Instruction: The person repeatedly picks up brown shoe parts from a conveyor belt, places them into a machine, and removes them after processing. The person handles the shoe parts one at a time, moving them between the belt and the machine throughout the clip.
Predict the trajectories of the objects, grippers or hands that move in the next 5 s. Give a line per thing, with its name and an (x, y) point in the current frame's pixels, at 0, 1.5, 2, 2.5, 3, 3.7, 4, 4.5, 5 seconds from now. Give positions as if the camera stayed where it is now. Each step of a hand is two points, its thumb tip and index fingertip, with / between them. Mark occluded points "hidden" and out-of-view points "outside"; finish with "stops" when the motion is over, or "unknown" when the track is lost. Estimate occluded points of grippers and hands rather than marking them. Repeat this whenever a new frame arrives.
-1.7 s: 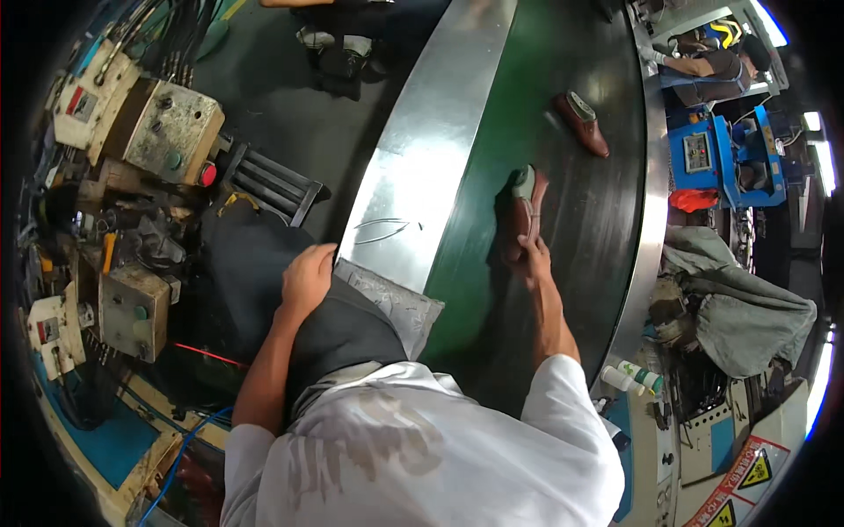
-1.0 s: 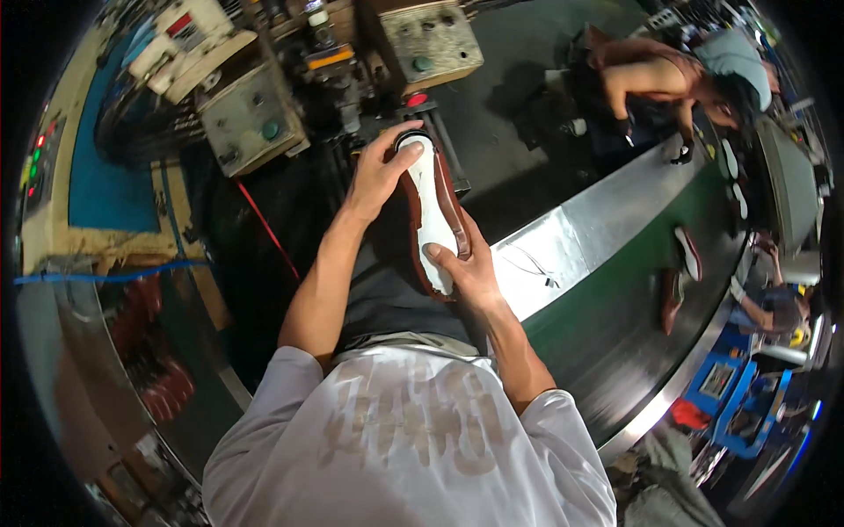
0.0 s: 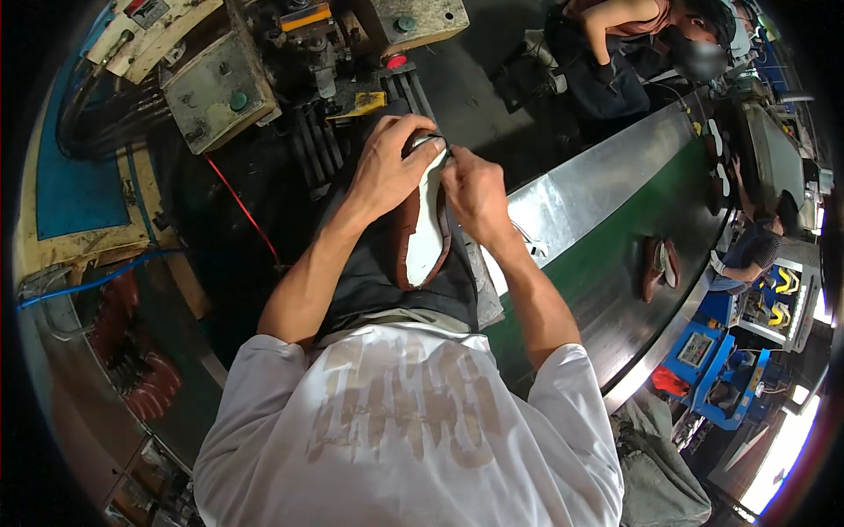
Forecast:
brown leather shoe on a last with white insole: (423, 216) (395, 215) (411, 209) (411, 205) (390, 154) outside outside outside outside
left hand: (434, 146)/(431, 127) (386, 153)/(396, 134) (427, 247)/(434, 161) (417, 233)/(433, 192) (369, 105)/(360, 89) (116, 97)/(113, 90) (111, 102)/(111, 90) (105, 104)/(107, 96) (101, 112)/(103, 103)
right hand: (448, 164)/(448, 148) (392, 249)/(402, 203) (388, 205)/(423, 155) (390, 209)/(429, 159) (395, 237)/(384, 179) outside (295, 22)/outside (285, 14)/outside outside

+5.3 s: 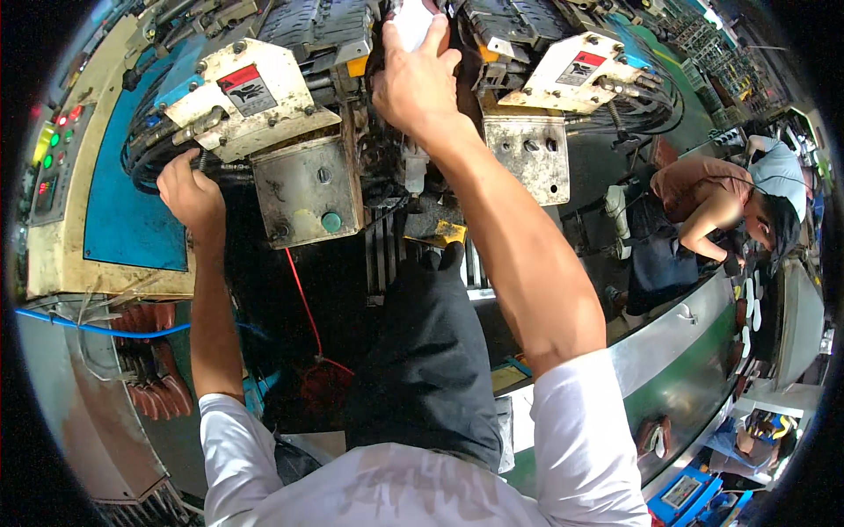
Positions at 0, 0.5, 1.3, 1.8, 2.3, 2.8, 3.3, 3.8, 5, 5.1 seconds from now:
brown leather shoe on a last with white insole: (414, 26) (412, 43) (412, 43) (412, 43) (412, 43) (412, 43) (412, 43) (412, 43) (431, 147) (442, 147)
left hand: (192, 168)/(194, 150) (200, 165)/(202, 152) (197, 163)/(200, 154) (201, 161)/(205, 154) (200, 161)/(203, 154) (198, 164)/(200, 155) (199, 163)/(198, 152) (203, 162)/(204, 155) (380, 133)/(400, 128) (388, 128)/(408, 127)
right hand: (396, 72)/(394, 26) (420, 226)/(429, 187) (436, 286)/(446, 268) (439, 286)/(447, 267) (440, 287)/(448, 271) (440, 287)/(449, 269) (437, 284)/(449, 270) (441, 285)/(451, 271) (458, 290)/(468, 275) (461, 290)/(471, 276)

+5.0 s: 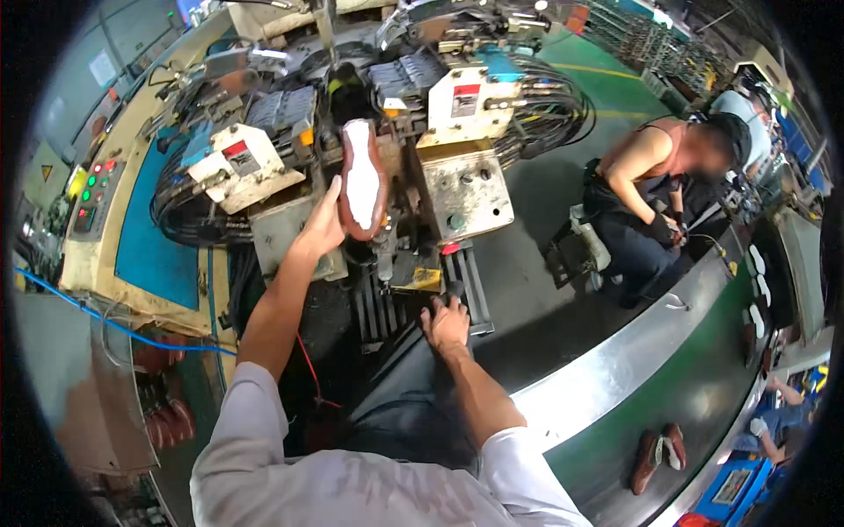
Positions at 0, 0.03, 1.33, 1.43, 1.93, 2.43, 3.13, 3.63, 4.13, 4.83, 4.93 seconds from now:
brown leather shoe on a last with white insole: (361, 180) (369, 180) (193, 388) (193, 384) (192, 402) stops
brown leather shoe on a last with white insole: (646, 461) (646, 461) (646, 461) (646, 461) (646, 461) (646, 461) (646, 461) (641, 470) (586, 500) (438, 405) (441, 408)
left hand: (338, 182)/(356, 180) (343, 179)/(362, 178) (224, 416)/(203, 388) (221, 413)/(206, 387) (234, 390)/(230, 383) (475, 400)/(491, 386) (482, 410)/(490, 405) (480, 407)/(485, 400) (494, 408)/(504, 400) (440, 341)/(442, 332) (443, 344)/(445, 334)
right hand: (427, 312)/(436, 299) (430, 312)/(439, 300) (439, 302)/(447, 287) (441, 302)/(451, 287) (443, 302)/(451, 285) (542, 353)/(546, 343) (554, 510)/(567, 517) (618, 472)/(639, 468) (578, 482)/(576, 483) (445, 404)/(466, 377) (450, 386)/(469, 362)

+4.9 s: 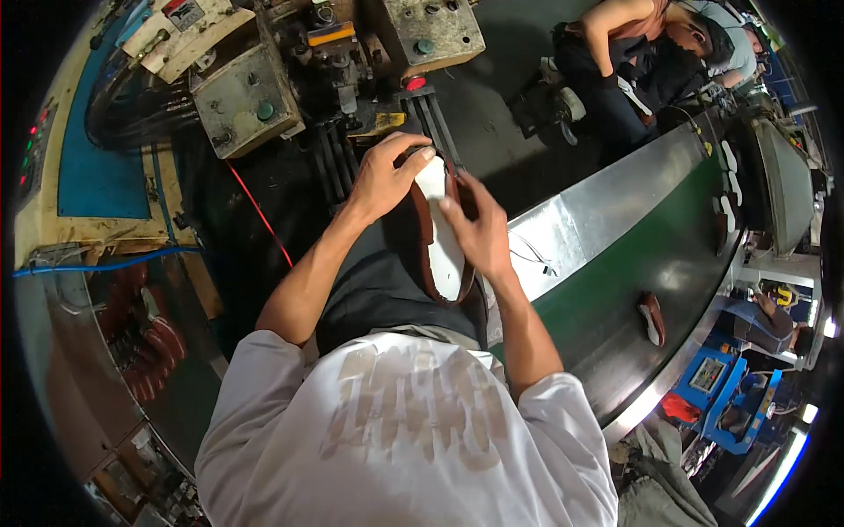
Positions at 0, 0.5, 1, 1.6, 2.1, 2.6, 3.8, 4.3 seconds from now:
brown leather shoe on a last with white insole: (439, 227) (452, 228) (448, 235) (438, 211) (444, 219) (428, 163) outside outside
left hand: (430, 152)/(429, 144) (458, 170)/(462, 151) (449, 175)/(453, 154) (453, 265)/(450, 164) (439, 248)/(457, 208) (421, 120)/(408, 90) (158, 87)/(144, 78) (152, 93)/(142, 86)
right hand: (444, 203)/(460, 177) (471, 180)/(473, 170) (460, 184)/(463, 168) (448, 204)/(443, 178) (475, 197)/(445, 189) (420, 230)/(443, 164) (319, 43)/(314, 0) outside

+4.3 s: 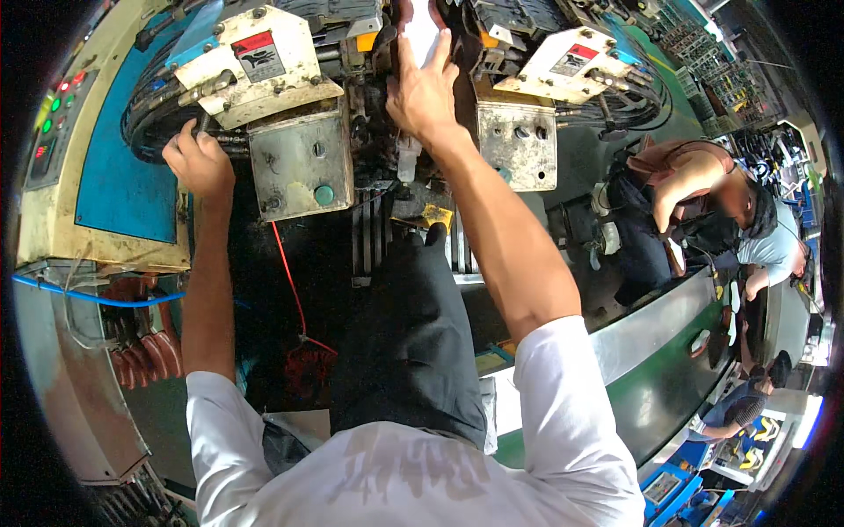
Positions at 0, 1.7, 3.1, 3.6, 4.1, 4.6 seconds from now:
brown leather shoe on a last with white insole: (421, 33) (438, 199) stops
brown leather shoe on a last with white insole: (612, 461) (612, 461) (552, 447) (521, 394) (493, 421) (517, 410)
left hand: (202, 133)/(191, 118) (189, 85)/(180, 81) (509, 340)/(518, 326) (482, 383)/(508, 361) (465, 402)/(498, 375) (496, 397)/(523, 339)
right hand: (401, 91)/(408, 34) (490, 474)/(490, 480) (536, 444)/(547, 437) (472, 358)/(530, 321) (441, 360)/(485, 319) (454, 369)/(499, 319)

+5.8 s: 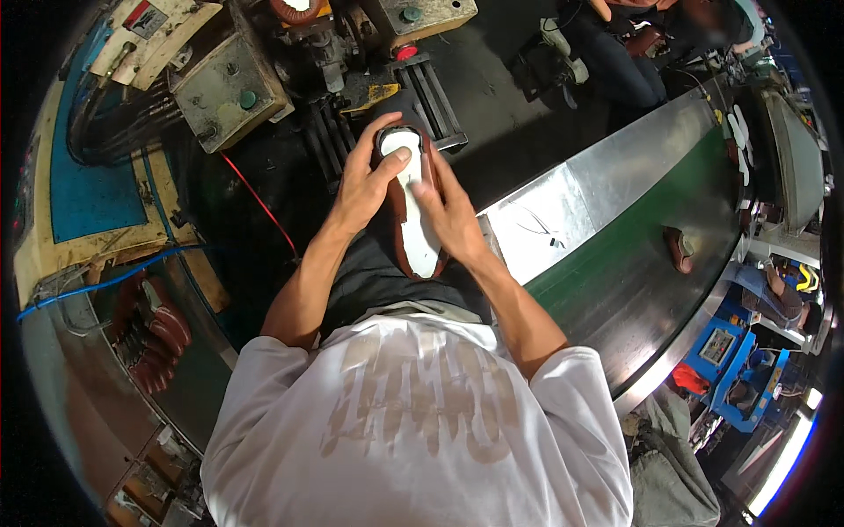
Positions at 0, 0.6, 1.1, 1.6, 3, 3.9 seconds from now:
brown leather shoe on a last with white insole: (298, 9) (298, 9) (298, 9) (298, 9) (237, 194) (306, 148)
brown leather shoe on a last with white insole: (413, 200) (393, 162) (411, 191) (395, 149) outside outside
left hand: (405, 153)/(403, 119) (388, 215)/(374, 103) (425, 217)/(425, 165) (365, 101)/(356, 92) (237, 239)/(228, 188) (295, 173)/(288, 142)
right hand: (414, 186)/(431, 146) (406, 211)/(438, 138) (404, 204)/(445, 148) (407, 218)/(402, 149) (288, 25)/outside outside

